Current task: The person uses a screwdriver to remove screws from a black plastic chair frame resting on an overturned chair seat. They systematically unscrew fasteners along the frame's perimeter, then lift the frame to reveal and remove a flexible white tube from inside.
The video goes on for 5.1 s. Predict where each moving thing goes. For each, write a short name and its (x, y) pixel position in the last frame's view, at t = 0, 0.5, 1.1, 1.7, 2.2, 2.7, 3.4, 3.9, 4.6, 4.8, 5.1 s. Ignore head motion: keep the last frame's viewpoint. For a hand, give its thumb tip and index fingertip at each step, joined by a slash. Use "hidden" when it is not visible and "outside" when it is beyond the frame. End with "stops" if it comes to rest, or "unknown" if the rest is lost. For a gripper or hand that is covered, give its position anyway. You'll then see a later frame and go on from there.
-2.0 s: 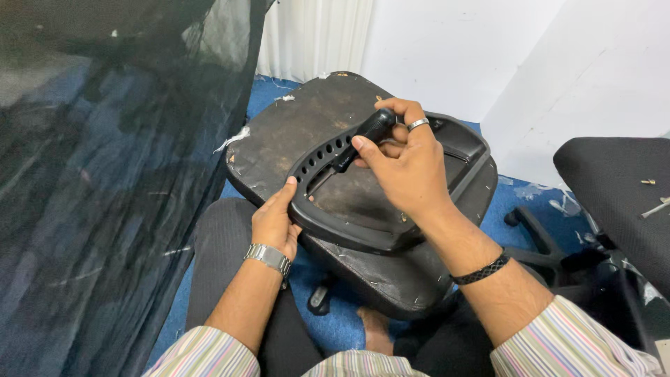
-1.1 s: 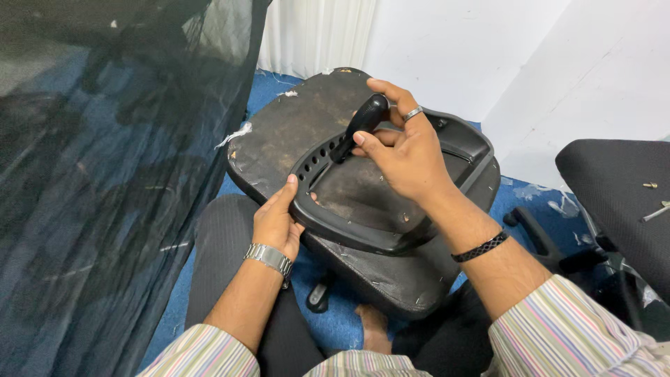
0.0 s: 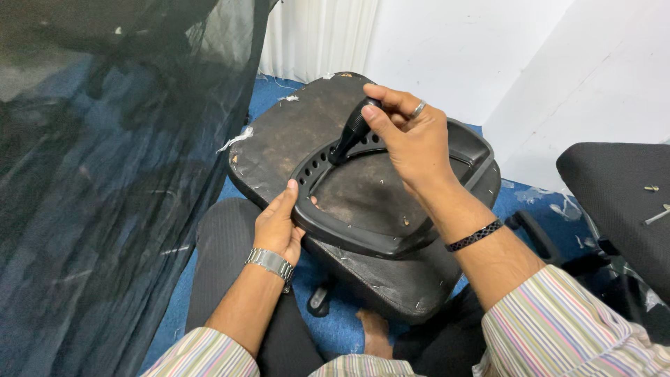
black-handled screwdriver: (351, 137) (357, 144) (355, 150) (358, 150) (355, 150) (341, 151) (339, 155) (347, 158) (382, 165) (415, 167) (455, 178)
black plastic armrest frame: (319, 160) (321, 162) (318, 161) (319, 160) (319, 159) (318, 159) (316, 160) (318, 158) (320, 158) (327, 155) (335, 157)
left hand: (290, 185)/(302, 189) (295, 186)/(305, 190) (290, 185)/(300, 191) (288, 186)/(298, 190) (289, 186)/(299, 190) (290, 185)/(300, 187) (289, 185)/(299, 186) (288, 185)/(298, 186) (290, 186)/(298, 189) (297, 193)/(273, 181) (316, 206)/(316, 194)
right hand: (368, 115)/(368, 95) (357, 115)/(367, 123) (369, 157)/(354, 144) (370, 152)/(365, 137) (359, 115)/(377, 117) (345, 132)/(357, 99) (332, 144)/(336, 106) (354, 133)/(353, 104) (393, 157)/(398, 136) (412, 170)/(429, 148) (451, 172)/(471, 150)

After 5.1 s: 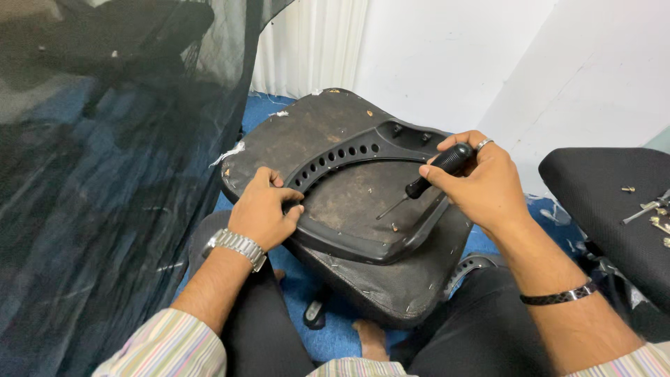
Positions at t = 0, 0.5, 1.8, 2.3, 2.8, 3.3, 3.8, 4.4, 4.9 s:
black-handled screwdriver: (427, 179) (465, 176) (475, 207) (462, 223) (497, 195) (469, 160) (405, 172) (398, 170) (385, 166)
black plastic armrest frame: (318, 164) (327, 157) (329, 163) (338, 173) (344, 205) (340, 210) stops
left hand: (300, 210)/(300, 199) (302, 200)/(300, 201) (292, 152)/(290, 169) (308, 191)/(317, 206) (341, 204)/(353, 229) (336, 223)/(351, 227) (338, 223)/(345, 226) (336, 224)/(345, 226) (341, 227)/(350, 228)
right hand: (423, 173)/(440, 153) (467, 163)/(486, 148) (458, 218)/(463, 202) (438, 234)/(459, 245) (457, 194)/(451, 184) (462, 140)/(470, 107) (405, 155)/(433, 123) (395, 152)/(424, 123) (378, 161)/(393, 110)

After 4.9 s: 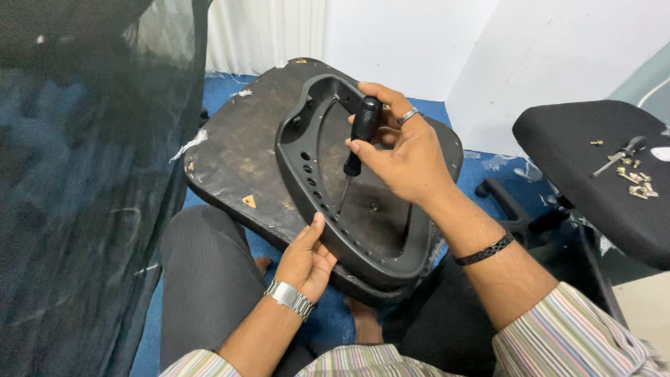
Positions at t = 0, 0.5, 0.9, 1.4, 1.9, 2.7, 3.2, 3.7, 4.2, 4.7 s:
black-handled screwdriver: (357, 150) (367, 151) (371, 151) (362, 152) (367, 153) (368, 153) (366, 152) (387, 134) (366, 184) (352, 204)
right hand: (349, 145)/(361, 85) (374, 136)/(376, 96) (387, 119)/(381, 94) (374, 114)/(376, 89) (382, 114)/(380, 94) (391, 116)/(375, 91) (391, 121)/(375, 96) (414, 100)/(414, 71) (348, 194)/(354, 190) (336, 216)/(343, 218)

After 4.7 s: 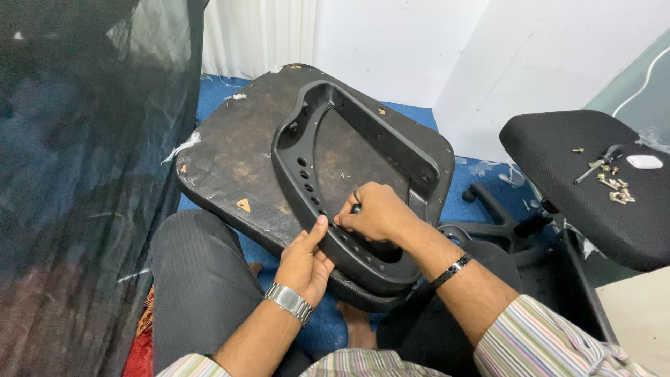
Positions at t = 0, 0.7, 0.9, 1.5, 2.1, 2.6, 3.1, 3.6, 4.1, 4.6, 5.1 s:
black-handled screwdriver: (356, 208) (354, 206) (349, 206) (371, 174) (370, 160) (378, 160) (376, 255) (410, 253) (355, 163) (342, 162) (333, 159)
black plastic armrest frame: (315, 204) (315, 204) (315, 203) (315, 204) (316, 205) (315, 204) (322, 211) (340, 247) stops
small metal screw: (335, 222) (333, 221) (332, 220) hidden hidden (348, 179) stops
left hand: (321, 220)/(325, 223) (319, 220)/(326, 223) (320, 220)/(327, 222) (320, 220)/(324, 224) (323, 220)/(325, 227) (320, 220)/(323, 225) (304, 209)/(320, 216) (302, 208)/(307, 209) (293, 212)/(298, 211) stops
right hand: (340, 220)/(346, 222) (337, 218)/(343, 221) (336, 216)/(341, 214) (360, 179)/(362, 178) (360, 163)/(364, 163) (363, 166)/(367, 164) (367, 288)/(368, 256) (399, 289)/(391, 250) (354, 147)/(366, 114) (343, 137)/(361, 111) (331, 139)/(341, 106)

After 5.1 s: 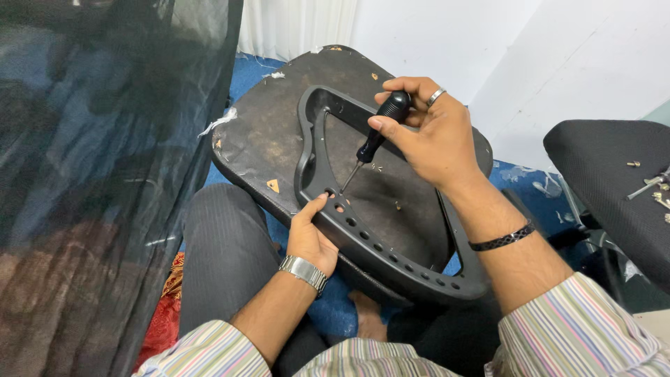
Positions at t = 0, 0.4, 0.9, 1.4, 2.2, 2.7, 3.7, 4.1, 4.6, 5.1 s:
left hand: (323, 195)/(327, 194) (324, 195)/(327, 193) (331, 199)/(327, 195) (329, 199)/(330, 194) (327, 199)/(331, 195) (326, 198)/(329, 195) (337, 207)/(330, 198) (339, 208)/(332, 199) (335, 205)/(329, 198) (336, 201)/(329, 196)
right hand: (373, 120)/(387, 86) (378, 120)/(393, 87) (385, 107)/(388, 73) (390, 97)/(390, 80) (376, 105)/(377, 87) (376, 107)/(377, 83) (374, 109)/(378, 76) (385, 106)/(382, 72) (399, 110)/(389, 79) (387, 111)/(399, 69)

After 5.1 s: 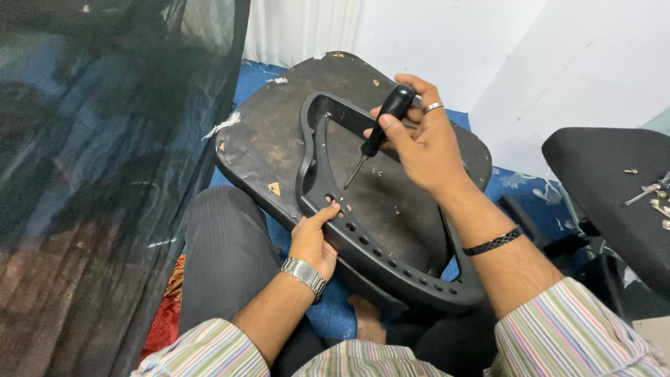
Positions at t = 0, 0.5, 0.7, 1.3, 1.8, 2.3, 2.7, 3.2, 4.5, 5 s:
black-handled screwdriver: (377, 136) (366, 187) (366, 192) (353, 193) (357, 191) (348, 190) (350, 192) (345, 191) (387, 169) (383, 203)
small metal screw: (341, 199) (343, 198) (342, 200) (339, 201) (335, 199) (337, 203) (337, 203) (335, 204) (375, 173) (377, 168)
right hand: (386, 118)/(398, 78) (348, 195)/(352, 197) (346, 200)/(350, 201) (342, 195)/(349, 196) (338, 196)/(355, 196) (340, 199)/(355, 195) (341, 202)/(356, 197) (336, 201)/(350, 196) (379, 176)/(384, 173) (361, 224)/(382, 203)

